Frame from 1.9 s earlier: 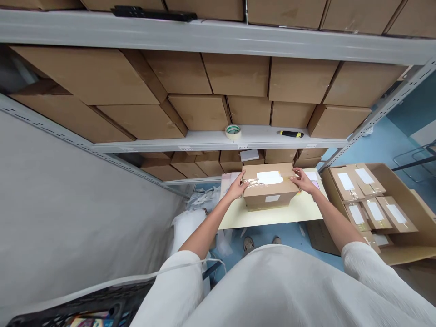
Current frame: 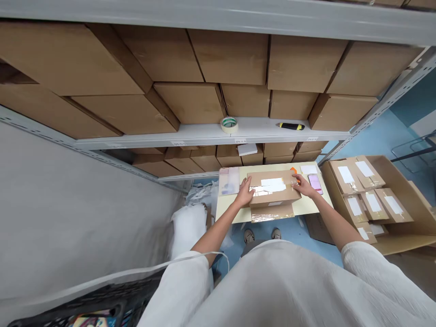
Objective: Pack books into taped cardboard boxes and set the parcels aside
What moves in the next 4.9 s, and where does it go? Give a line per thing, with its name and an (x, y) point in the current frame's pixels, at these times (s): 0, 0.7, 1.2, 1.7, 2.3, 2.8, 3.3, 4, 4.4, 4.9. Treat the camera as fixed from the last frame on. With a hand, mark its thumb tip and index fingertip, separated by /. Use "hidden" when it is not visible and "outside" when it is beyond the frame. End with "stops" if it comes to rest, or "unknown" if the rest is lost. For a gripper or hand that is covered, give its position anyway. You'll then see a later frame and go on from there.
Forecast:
orange and blue tape dispenser: (294, 172) (294, 172) (297, 176) (301, 171) (287, 176) (288, 177) (283, 179) (273, 180) stops
left hand: (255, 189)/(252, 176) (278, 198)/(279, 185) (278, 198)/(279, 186) (278, 198)/(279, 186) (273, 196)/(277, 186) (276, 173)/(271, 173) (270, 180)/(262, 172) (244, 185)/(233, 180) (244, 186)/(234, 182) (241, 188)/(231, 185)
right hand: (291, 184)/(291, 176) (303, 184)/(301, 182) (292, 180)/(293, 183) (302, 174)/(301, 174) (295, 175)/(288, 173) (295, 175)/(290, 175) (291, 174)/(291, 177) (283, 174)/(283, 178) (281, 174)/(284, 179) (278, 173)/(282, 178)

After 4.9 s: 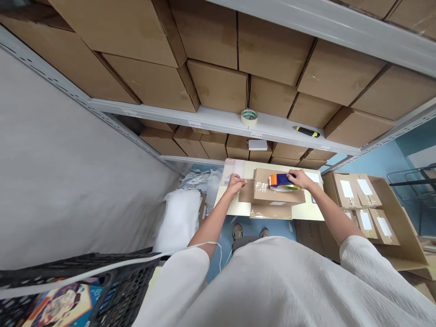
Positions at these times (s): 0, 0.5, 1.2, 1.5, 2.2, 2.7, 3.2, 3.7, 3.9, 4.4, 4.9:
orange and blue tape dispenser: (281, 181) (280, 181) (279, 185) (282, 183) (286, 183) (291, 183) (311, 185) (318, 186) (320, 188) (309, 187) (307, 185)
left hand: (247, 182)/(238, 177) (252, 183)/(244, 180) (265, 192)/(266, 177) stops
right hand: (287, 175)/(290, 180) (285, 176)/(288, 181) (282, 181)/(279, 178) (286, 191)/(282, 177) (291, 190)/(285, 174) (298, 188)/(291, 177) (320, 190)/(317, 183) (328, 191)/(324, 186) (329, 192)/(325, 187) (320, 191)/(313, 184) (311, 189)/(308, 180)

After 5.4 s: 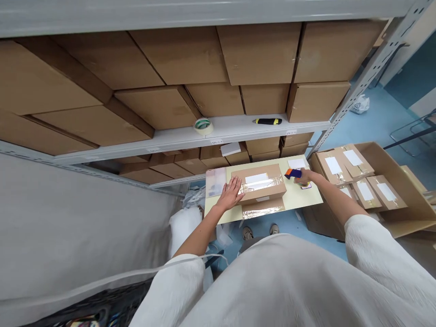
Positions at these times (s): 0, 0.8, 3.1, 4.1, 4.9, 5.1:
brown cardboard box with white labels: (260, 186) (260, 186) (256, 182) (248, 177) (255, 179) (254, 178)
orange and blue tape dispenser: (295, 174) (288, 178) (289, 185) stops
left hand: (244, 193)/(242, 179) (244, 194)/(242, 180) (221, 172)/(227, 173) (236, 177)/(240, 171) (243, 204)/(239, 178) (244, 204)/(239, 178)
right hand: (296, 181)/(300, 174) (288, 185)/(290, 184) (281, 167)/(280, 165) (263, 172)/(256, 171) (273, 185)/(266, 159) (274, 187)/(267, 162)

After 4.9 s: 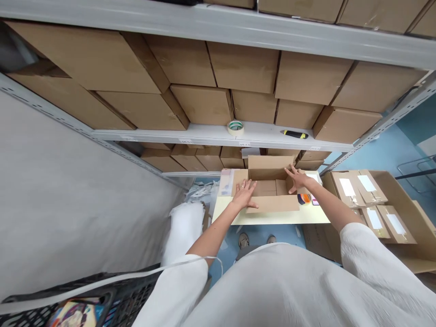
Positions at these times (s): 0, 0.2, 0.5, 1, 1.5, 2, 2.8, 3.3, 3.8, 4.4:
wrapped pale pink book: (227, 182) (227, 182) (227, 182) (227, 182) (229, 181) (229, 182) (221, 178) (249, 165) (268, 188) (268, 188)
right hand: (289, 195)/(285, 168) (289, 197)/(284, 171) (289, 197)/(284, 172) (291, 197)/(285, 173) (291, 197)/(285, 173) (291, 198)/(285, 173) (291, 197)/(285, 173) (290, 196)/(284, 172) (290, 195)/(290, 171) (307, 168)/(306, 166)

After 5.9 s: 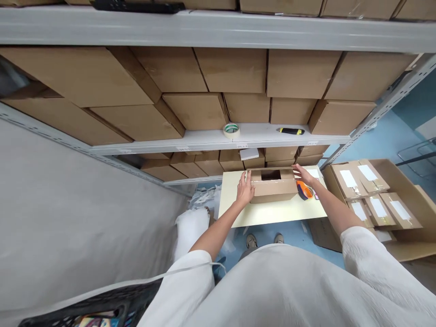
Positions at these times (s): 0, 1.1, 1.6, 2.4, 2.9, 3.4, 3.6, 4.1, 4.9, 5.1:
orange and blue tape dispenser: (305, 190) (302, 187) (302, 186) (284, 169) (281, 172) (280, 172) (276, 172) (273, 171) (269, 173) (270, 173)
left hand: (254, 186)/(250, 171) (271, 194)/(270, 180) (271, 194)/(269, 179) (272, 194)/(271, 179) (262, 176)/(262, 173) (269, 172)/(263, 166) (264, 174)/(257, 166) (246, 174)/(235, 168) (240, 181)/(235, 179) (247, 182)/(242, 181)
right hand: (295, 167)/(290, 167) (300, 193)/(302, 192) (303, 193)/(303, 192) (291, 169)/(287, 170) (288, 171)/(286, 173) (286, 170)/(284, 173) (279, 178)/(279, 174) (279, 180)/(279, 172) (276, 179)/(277, 173) (276, 179)/(277, 172)

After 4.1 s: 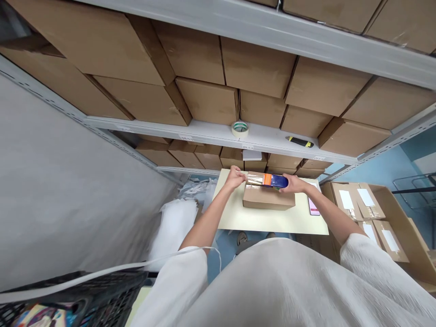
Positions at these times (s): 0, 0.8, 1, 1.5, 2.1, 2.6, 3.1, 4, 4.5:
orange and blue tape dispenser: (275, 181) (271, 182) (271, 182) (271, 182) (299, 187) (315, 191) (300, 191) (292, 170) (285, 153)
left hand: (246, 178)/(237, 170) (239, 183)/(233, 180) (245, 185)/(240, 183) (247, 185)/(252, 175) (253, 190)/(254, 175) stops
right hand: (280, 192)/(281, 183) (276, 189)/(278, 182) (276, 189)/(279, 182) (275, 190)/(276, 182) (307, 193)/(306, 188) (323, 199)/(322, 192) (307, 197)/(304, 190) unknown

